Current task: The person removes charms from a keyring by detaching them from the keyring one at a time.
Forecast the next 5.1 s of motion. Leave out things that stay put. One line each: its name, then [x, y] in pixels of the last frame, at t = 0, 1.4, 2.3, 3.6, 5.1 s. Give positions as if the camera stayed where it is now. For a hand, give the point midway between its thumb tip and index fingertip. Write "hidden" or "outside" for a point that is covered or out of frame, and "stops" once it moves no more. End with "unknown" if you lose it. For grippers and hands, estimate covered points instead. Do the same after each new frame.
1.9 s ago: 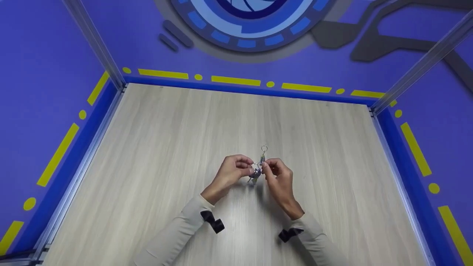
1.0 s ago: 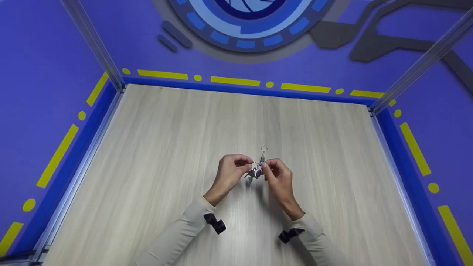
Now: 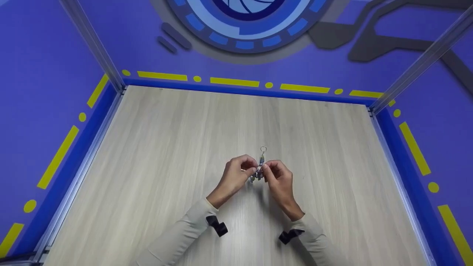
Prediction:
left hand: [259, 170] [262, 171] [259, 162] stops
right hand: [266, 169] [270, 166] [270, 163] [273, 160] [274, 161]

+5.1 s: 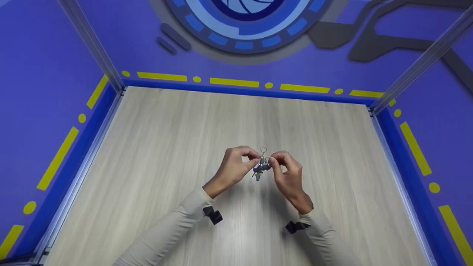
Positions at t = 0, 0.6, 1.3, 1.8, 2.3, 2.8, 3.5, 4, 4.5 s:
left hand: [262, 162] [263, 165] [266, 165] [266, 166] [264, 164] [263, 164] [263, 167] [265, 167] [264, 173]

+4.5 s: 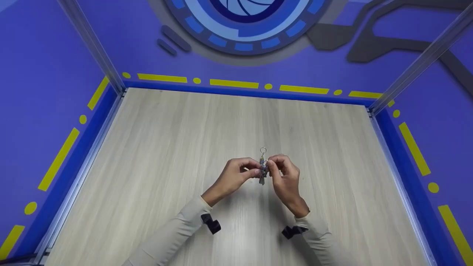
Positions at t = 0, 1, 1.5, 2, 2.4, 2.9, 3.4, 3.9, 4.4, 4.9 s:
keyring with hanging charms: [263, 171] [259, 173] [260, 172] [260, 172] [260, 172] [257, 171] [256, 173] [254, 173] [249, 171] [243, 171]
blue charm with small ring: hidden hidden hidden hidden hidden [261, 172] [259, 173] [258, 173] [258, 171] [250, 161]
left hand: [264, 173] [261, 169] [260, 168] [260, 169] [260, 166] [258, 165] [257, 166] [257, 167] [253, 166] [246, 166]
right hand: [271, 165] [272, 168] [272, 168] [271, 166] [271, 167] [269, 167] [267, 170] [266, 169] [264, 167] [257, 158]

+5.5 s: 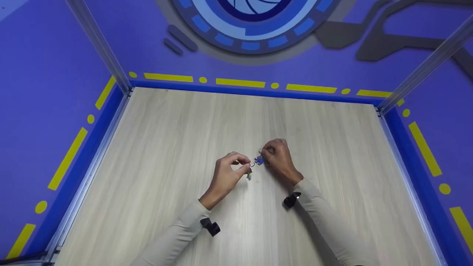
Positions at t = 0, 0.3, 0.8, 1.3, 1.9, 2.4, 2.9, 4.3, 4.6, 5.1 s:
keyring with hanging charms: [250, 171] [251, 172] [253, 173] [256, 173] [257, 172] [258, 173] [259, 172] [260, 175] [260, 175] [264, 175]
left hand: [252, 166] [254, 167] [255, 168] [257, 168] [260, 168] [261, 168] [260, 168] [263, 170] [264, 171] [267, 170]
right hand: [265, 154] [266, 153] [268, 151] [267, 156] [263, 167] [263, 174] [264, 175] [267, 173] [268, 173] [271, 172]

